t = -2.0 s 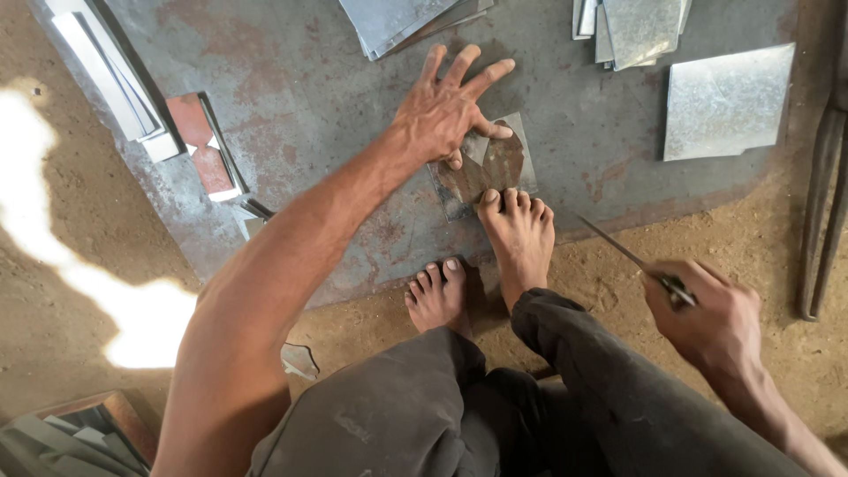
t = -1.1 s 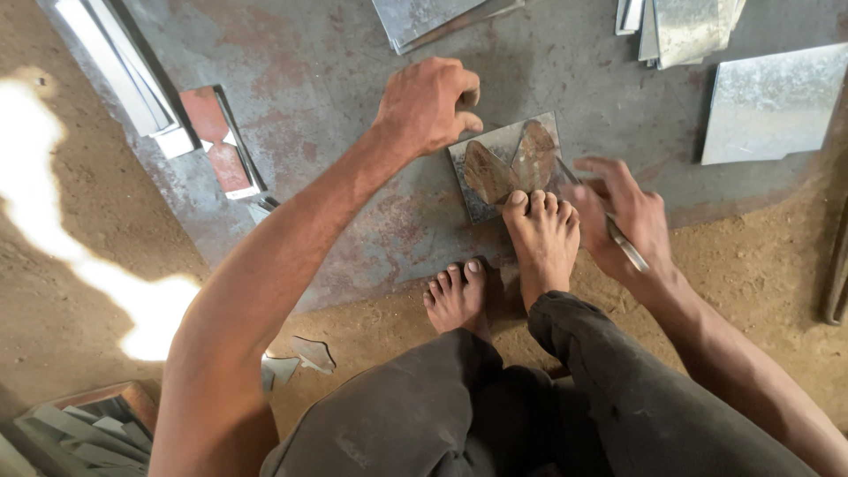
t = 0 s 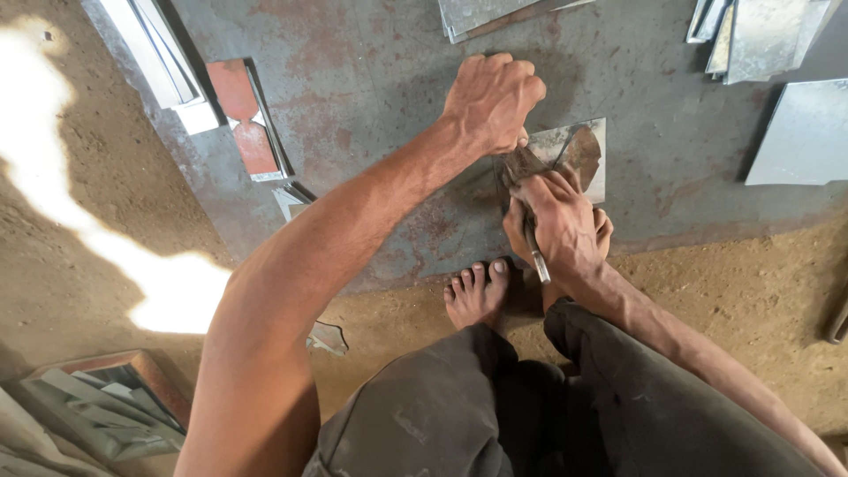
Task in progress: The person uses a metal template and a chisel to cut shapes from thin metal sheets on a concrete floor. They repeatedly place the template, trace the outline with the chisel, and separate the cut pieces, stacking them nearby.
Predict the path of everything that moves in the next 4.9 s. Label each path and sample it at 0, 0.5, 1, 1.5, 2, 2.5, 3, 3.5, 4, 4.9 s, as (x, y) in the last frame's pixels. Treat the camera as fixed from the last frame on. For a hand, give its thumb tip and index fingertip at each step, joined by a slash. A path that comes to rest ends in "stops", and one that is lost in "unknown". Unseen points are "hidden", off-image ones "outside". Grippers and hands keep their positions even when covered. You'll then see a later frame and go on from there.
thin steel scribing chisel: (530, 236) (564, 272) (622, 133) (545, 104) (578, 127) (599, 142) (615, 106) (707, 97) (731, 112) (764, 280)
left hand: (522, 144)/(516, 104) (518, 135)/(514, 99) (529, 209)/(512, 161) (535, 208)/(536, 202) (540, 212)/(536, 200) (550, 212)/(523, 190) (552, 217)/(552, 194) (568, 197)/(577, 149) (546, 204)/(572, 150) (550, 204)/(581, 143)
right hand: (516, 201)/(521, 192) (537, 239)/(541, 224) (548, 131)/(547, 139) (530, 153)/(543, 153) (555, 159)/(560, 160) (559, 185)/(560, 174) (560, 176)/(578, 173) (608, 154)/(608, 144) (617, 154)/(620, 151) (645, 215)/(634, 214)

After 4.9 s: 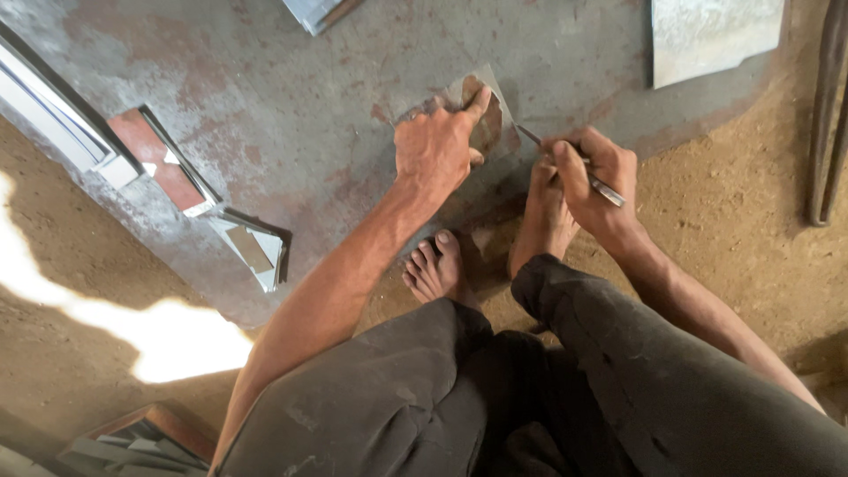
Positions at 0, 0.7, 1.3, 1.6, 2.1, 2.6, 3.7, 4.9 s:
rusty heart-shaped metal template: (477, 122) (477, 122) (477, 122) (377, 148) (333, 188) stops
thin steel scribing chisel: (570, 164) (506, 235) (523, 229) (565, 236) (576, 226) stops
thin galvanized metal sheet: (466, 122) (466, 122) (466, 122) (466, 122) (463, 130) outside outside (371, 99)
left hand: (481, 160)/(489, 92) (481, 158)/(489, 90) (479, 154)/(490, 84) (401, 181)/(366, 128) (434, 175)/(409, 122) outside outside (361, 95)/(284, 45)
right hand: (562, 143)/(557, 146) (501, 222)/(495, 209) (510, 211)/(516, 199) (537, 203)/(539, 190) (522, 121)/(521, 94) outside outside (424, 61)/(418, 28)

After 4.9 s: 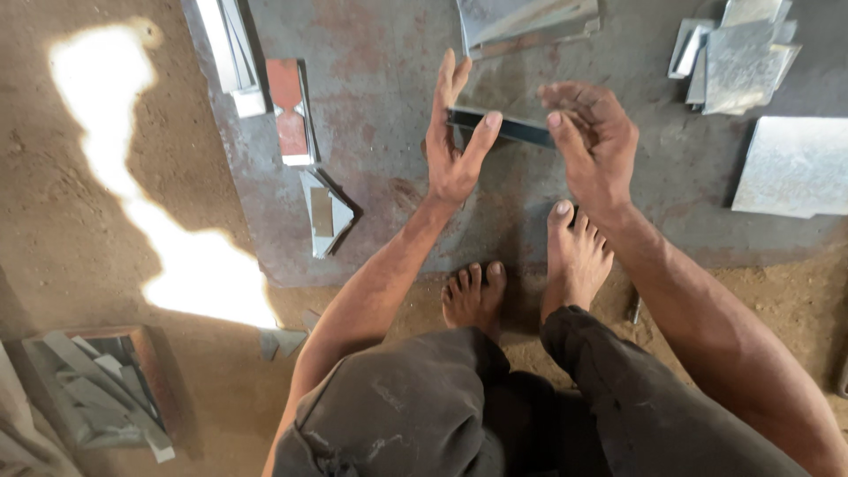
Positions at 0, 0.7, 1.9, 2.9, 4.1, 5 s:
rusty heart-shaped metal template: (408, 199) (408, 199) (408, 199) (408, 199) (408, 199) (558, 204)
thin galvanized metal sheet: (501, 127) (507, 140) (519, 142) (543, 148) (824, 161) (824, 161)
thin galvanized metal sheet: (523, 16) (523, 16) (523, 16) (523, 16) outside (533, 99)
left hand: (492, 122)/(448, 61) (496, 143)/(484, 112) (510, 134)/(462, 74) (528, 144)/(512, 94) outside (471, 125)/(467, 123)
right hand: (555, 116)/(561, 89) (559, 135)/(557, 134) (574, 137)/(591, 118) (574, 155)/(577, 149) (655, 177)/(685, 152) (595, 187)/(624, 141)

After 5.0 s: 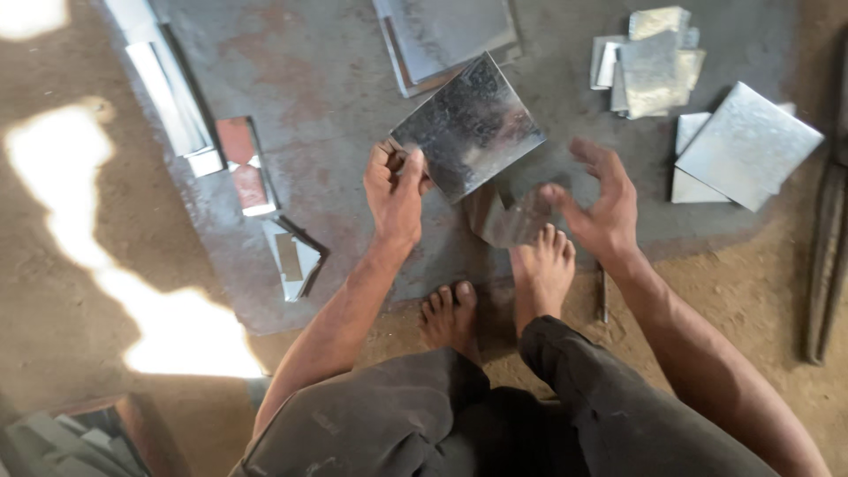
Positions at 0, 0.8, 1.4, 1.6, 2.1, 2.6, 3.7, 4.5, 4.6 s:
rusty heart-shaped metal template: (509, 220) (503, 235) (503, 235) (503, 235) (503, 212) (528, 191) (497, 192) stops
thin galvanized metal sheet: (468, 127) (523, 180) (516, 176) (512, 173) (465, 139) (472, 153) (499, 189) stops
left hand: (420, 156)/(416, 154) (472, 117)/(486, 158) (462, 110)/(483, 150) (460, 106)/(479, 141) (494, 92)/(479, 65) (447, 163)/(424, 120) (453, 188)/(449, 180) stops
right hand: (543, 198)/(562, 152) (589, 115)/(576, 166) (581, 129)/(546, 173) (576, 127)/(557, 176) (506, 212)/(547, 172) (577, 175)/(579, 161) (545, 185)/(545, 170) (549, 181)/(544, 166) (556, 169)/(547, 164)

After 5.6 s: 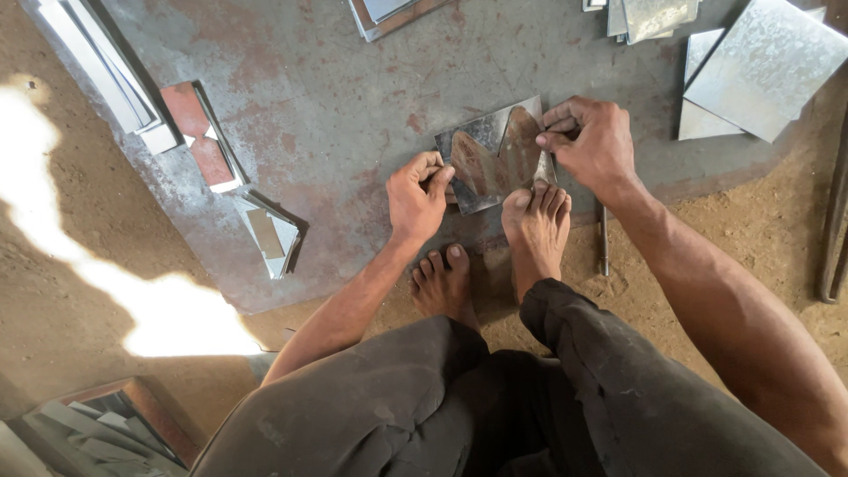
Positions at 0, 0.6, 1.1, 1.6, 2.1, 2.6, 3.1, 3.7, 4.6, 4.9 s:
thin steel scribing chisel: (604, 236) (604, 236) (604, 236) (633, 198) (469, 193) (470, 231) (549, 208) (475, 130) (550, 152) (594, 95)
left hand: (449, 167)/(446, 164) (451, 171)/(448, 169) (407, 103)/(405, 94) (469, 139)/(447, 109) (474, 137)/(452, 98) (477, 140)/(458, 97) (471, 131)/(457, 102) (489, 204)/(479, 178) (506, 202)/(503, 182) (503, 200)/(492, 156)
right hand: (543, 138)/(549, 122) (542, 142)/(552, 127) (602, 268)/(627, 263) (656, 207)/(666, 199) (471, 180)/(477, 162) (477, 209)/(482, 202) (527, 193)/(526, 193) (488, 164)/(492, 155) (528, 197)/(523, 185) (517, 186)/(526, 182)

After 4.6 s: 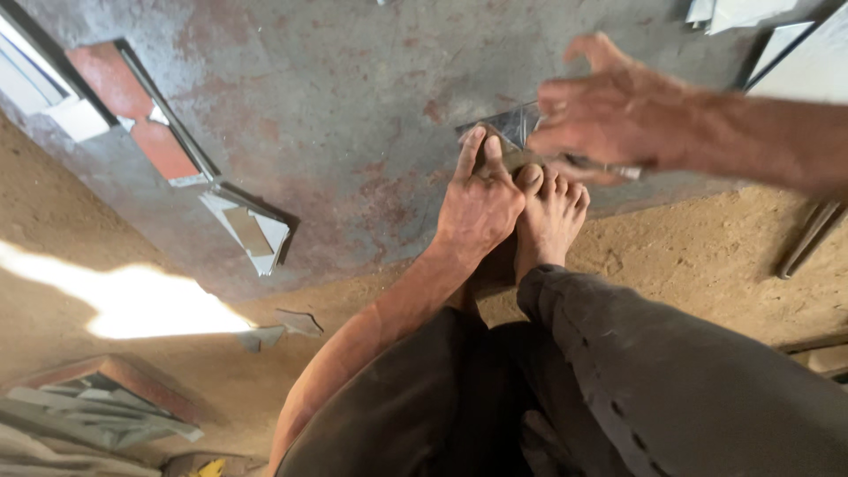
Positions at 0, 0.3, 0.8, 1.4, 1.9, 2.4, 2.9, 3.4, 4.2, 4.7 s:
rusty heart-shaped metal template: (517, 155) (517, 155) (517, 155) (517, 155) (517, 155) (517, 155) (517, 155) (517, 155) (517, 155) (489, 133)
thin steel scribing chisel: (592, 164) (654, 107) (639, 128) (637, 133) (630, 143) (616, 213) (637, 227) (571, 227) (538, 256) (646, 274)
left hand: (515, 181)/(512, 156) (514, 181)/(505, 129) (536, 168)/(544, 116) (536, 165)/(546, 119) (534, 169)/(543, 120) (534, 165)/(546, 116) (528, 159)/(543, 104) (524, 158)/(542, 99) (523, 153)/(541, 93) (484, 147)/(482, 79)
right hand: (541, 180)/(537, 165) (532, 168)/(542, 164) (596, 113)/(598, 112) (597, 124)/(599, 115) (596, 126)/(596, 125) (597, 183)/(596, 179) (638, 197)/(618, 192) (567, 213)/(567, 207) (515, 232)/(521, 220) (622, 221)/(619, 218)

